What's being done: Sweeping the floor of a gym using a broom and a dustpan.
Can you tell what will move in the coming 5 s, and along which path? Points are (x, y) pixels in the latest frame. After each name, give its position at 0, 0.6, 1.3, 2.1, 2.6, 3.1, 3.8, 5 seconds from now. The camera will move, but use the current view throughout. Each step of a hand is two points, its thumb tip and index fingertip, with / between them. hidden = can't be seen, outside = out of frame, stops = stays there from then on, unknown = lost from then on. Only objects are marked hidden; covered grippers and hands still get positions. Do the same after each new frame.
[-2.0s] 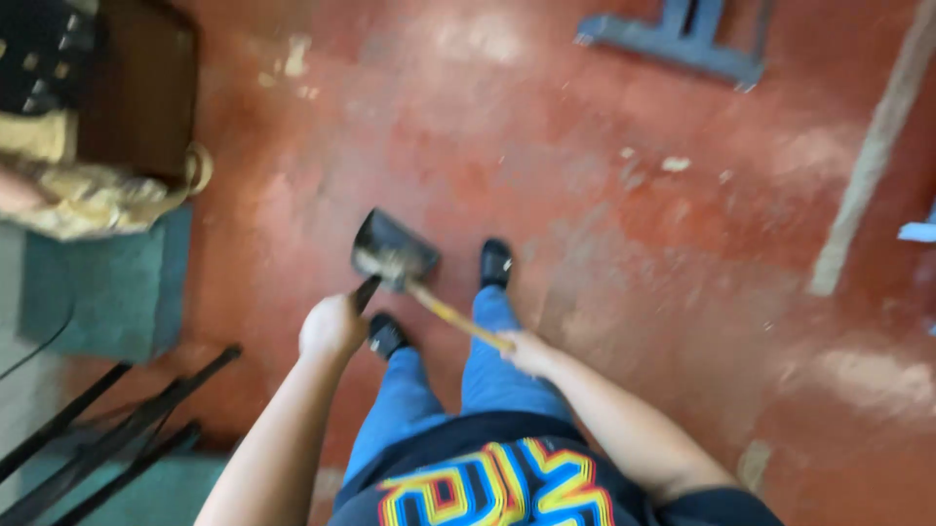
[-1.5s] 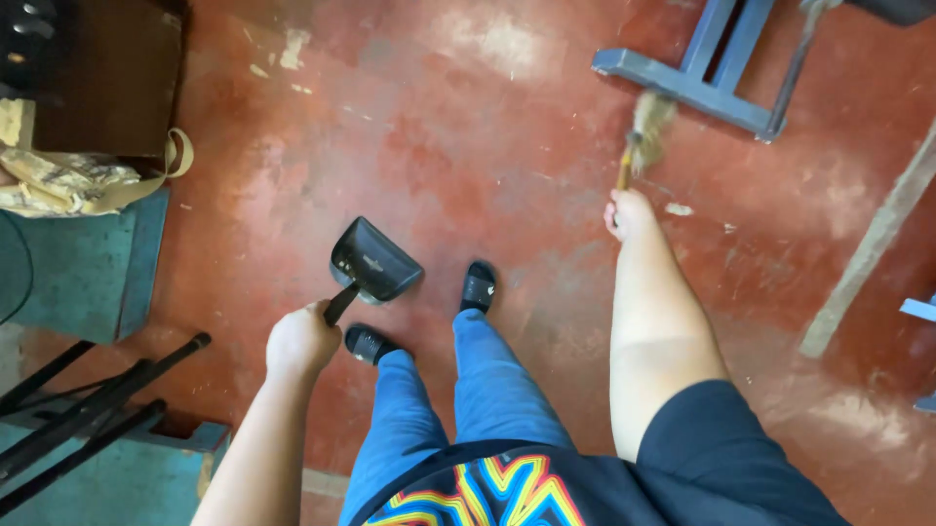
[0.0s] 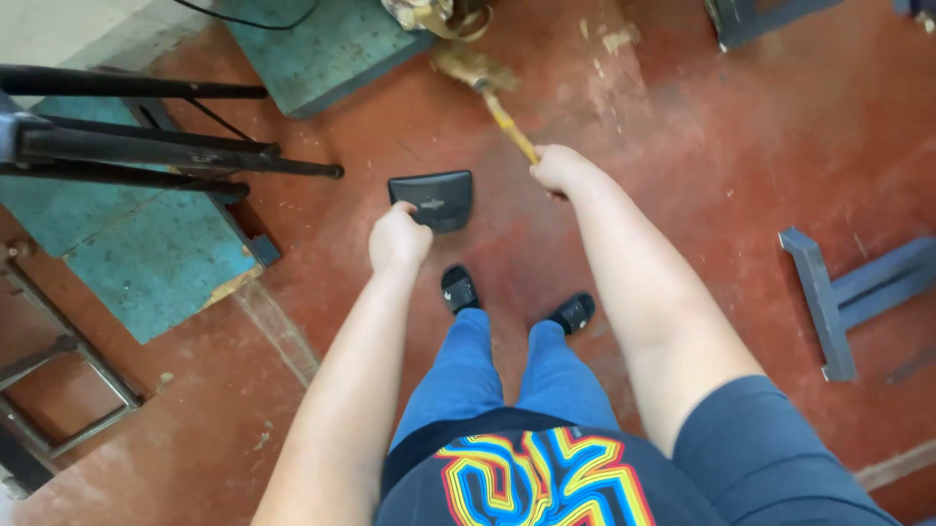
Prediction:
straw broom with yellow handle: (494, 102) (422, 159) (348, 134) (349, 171) (427, 137) (467, 235) (560, 208) (651, 73)
black long-handled dustpan: (431, 202) (395, 202) (388, 201) (368, 208) (391, 213) (423, 227) (527, 163) (569, 57)
left hand: (415, 231)/(414, 216) (412, 239)/(418, 223) (418, 221)/(412, 199) (403, 239)/(404, 219) (402, 248)/(401, 231) (449, 284)/(429, 270) (516, 252)/(488, 215) (590, 165)/(554, 149)
right hand: (529, 177)/(531, 163) (494, 189)/(497, 186) (392, 145)/(405, 147) (408, 190)/(419, 194) (480, 186)/(490, 179) (536, 246)/(538, 239) (621, 280)/(621, 248) (731, 156)/(723, 136)

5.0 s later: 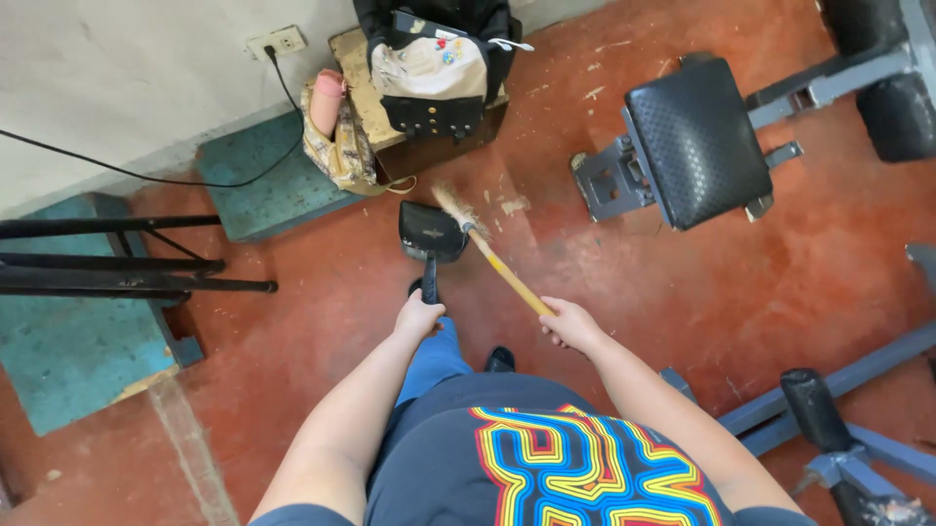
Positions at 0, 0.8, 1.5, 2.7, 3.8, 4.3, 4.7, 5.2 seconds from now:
straw broom with yellow handle: (488, 253) (472, 197) (445, 230) (533, 262) (695, 368) (713, 375) (691, 356) (729, 414)
black long-handled dustpan: (433, 235) (415, 185) (421, 182) (540, 208) (629, 273) (721, 327) (741, 348) (740, 345)
left hand: (443, 315)/(425, 297) (418, 225)/(413, 233) (420, 228)/(411, 231) (515, 263)/(495, 258) (573, 294)/(561, 277) (674, 341)/(657, 332) (713, 355)/(692, 340) (717, 347)/(695, 333)
right hand: (544, 319)/(547, 302) (484, 224)/(500, 232) (492, 269)/(496, 263) (587, 322)/(583, 313) (685, 430)/(685, 427) (699, 463)/(696, 458) (688, 425)/(670, 402) (696, 446)/(697, 448)

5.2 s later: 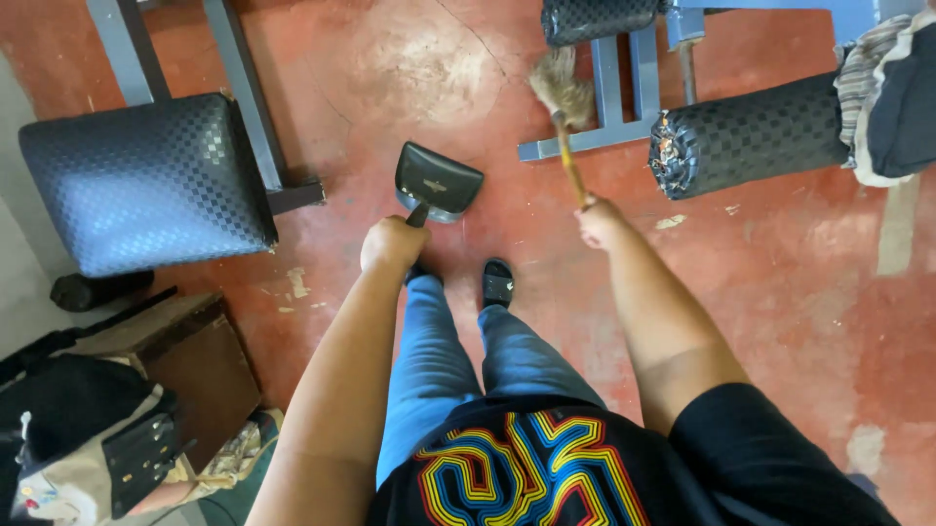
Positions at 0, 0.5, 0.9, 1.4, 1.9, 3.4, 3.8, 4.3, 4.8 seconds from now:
straw broom with yellow handle: (563, 139) (466, 94) (386, 199) (440, 21) (268, 39) (393, 284) (321, 302) (324, 382) (217, 367)
black long-handled dustpan: (436, 184) (398, 177) (326, 170) (305, 154) (283, 130) (330, 337) (334, 348) (314, 399) (243, 398)
left hand: (419, 239)/(410, 236) (363, 272)/(359, 267) (357, 262)/(342, 240) (330, 247)/(320, 232) (322, 221)/(317, 213) (385, 369)/(384, 356) (376, 383)/(368, 366) (363, 417)/(350, 400) (295, 422)/(286, 405)
right hand: (580, 207)/(590, 192) (533, 182)/(539, 169) (469, 221)/(470, 209) (442, 116)/(441, 115) (348, 106)/(345, 92) (460, 264)/(454, 257) (421, 273)/(403, 248) (369, 334)/(346, 309) (286, 337)/(279, 314)

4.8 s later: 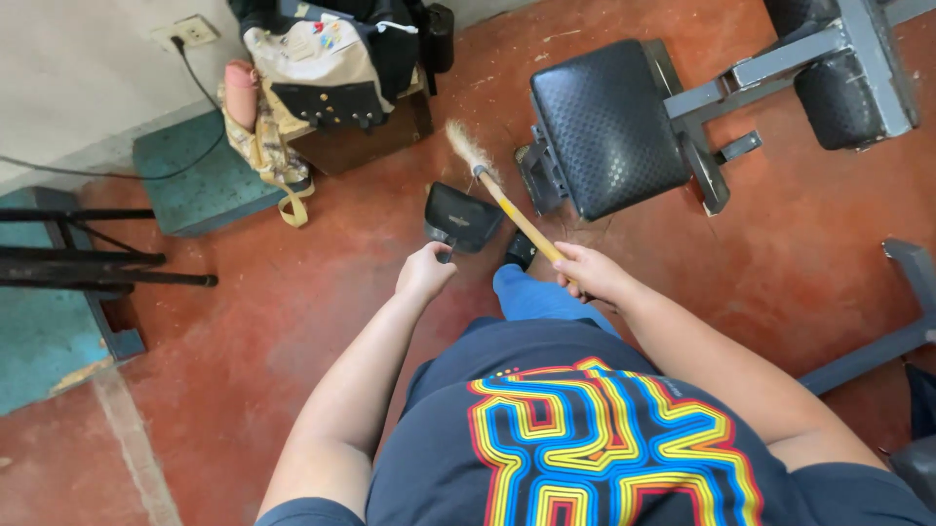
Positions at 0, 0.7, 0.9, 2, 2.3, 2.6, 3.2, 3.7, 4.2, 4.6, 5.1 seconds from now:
straw broom with yellow handle: (502, 200) (523, 80) (534, 61) outside (506, 82) (556, 20) (658, 38) (668, 66) (627, 39) (633, 44) (638, 44)
black long-handled dustpan: (461, 219) (494, 73) (494, 54) (466, 11) (467, 11) (489, 27) outside outside outside outside outside
left hand: (448, 270)/(449, 254) (472, 139)/(471, 129) (469, 105)/(468, 101) (474, 57)/(476, 65) (472, 57)/(475, 65) (471, 71)/(474, 77) outside outside outside outside outside
right hand: (559, 263)/(557, 246) (565, 138)/(563, 138) (563, 120)/(564, 122) (579, 28)/(582, 41) (524, 124)/(533, 127) (572, 72)/(576, 86) (639, 78)/(641, 85) (641, 88)/(642, 92) (627, 95)/(626, 102) (595, 72)/(592, 82) (616, 56)/(605, 70)

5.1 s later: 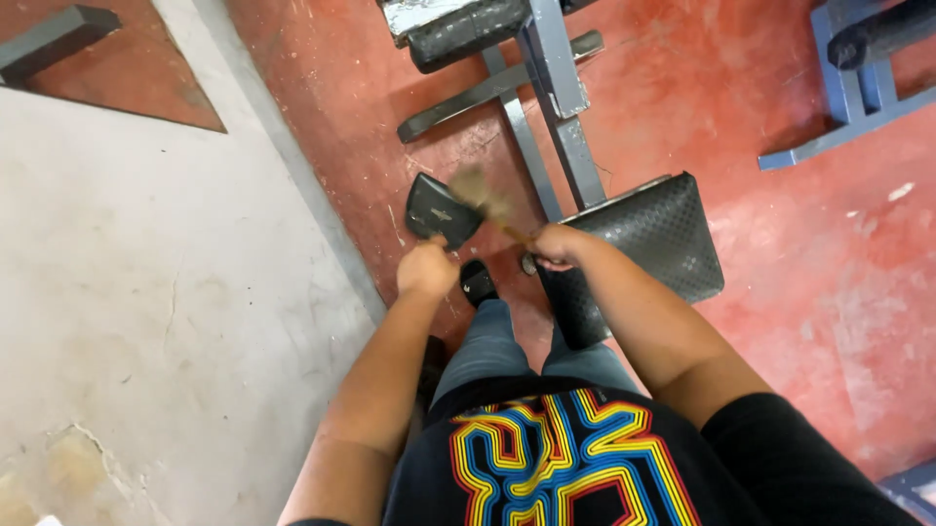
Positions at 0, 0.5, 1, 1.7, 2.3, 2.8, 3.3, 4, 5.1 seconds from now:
straw broom with yellow handle: (500, 219) (517, 236) (578, 299) (927, 355) (898, 395) (923, 411) outside outside outside
black long-handled dustpan: (442, 213) (439, 232) (541, 309) outside outside (897, 351) outside outside outside
left hand: (449, 259)/(442, 248) (432, 305)/(422, 299) (518, 485)/(509, 450) outside/(733, 503) (804, 376)/(802, 342) (813, 359)/(804, 335) (891, 393)/(875, 380) outside outside
right hand: (529, 254)/(532, 258) (598, 311)/(586, 286) (703, 394)/(681, 350) outside/(908, 489) (840, 506)/(839, 479) (865, 500)/(855, 478) (919, 507)/(906, 490) outside outside/(932, 432)

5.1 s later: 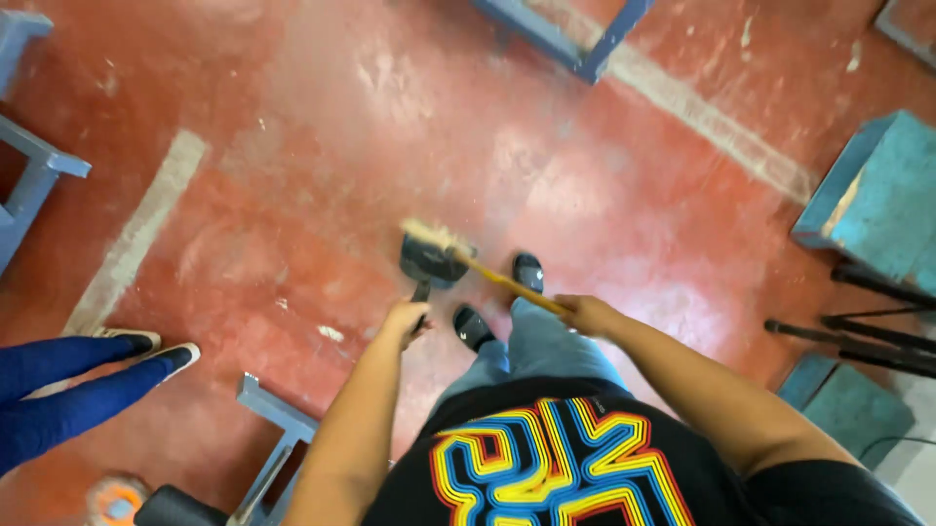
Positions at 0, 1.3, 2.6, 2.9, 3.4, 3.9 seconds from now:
straw broom with yellow handle: (480, 267) (553, 91) outside outside outside outside
black long-handled dustpan: (433, 260) (403, 27) outside outside outside outside
left hand: (428, 310)/(423, 306) (327, 74)/(324, 68) outside outside outside outside
right hand: (561, 309)/(558, 305) (506, 134)/(507, 139) (414, 37)/(421, 36) outside outside outside

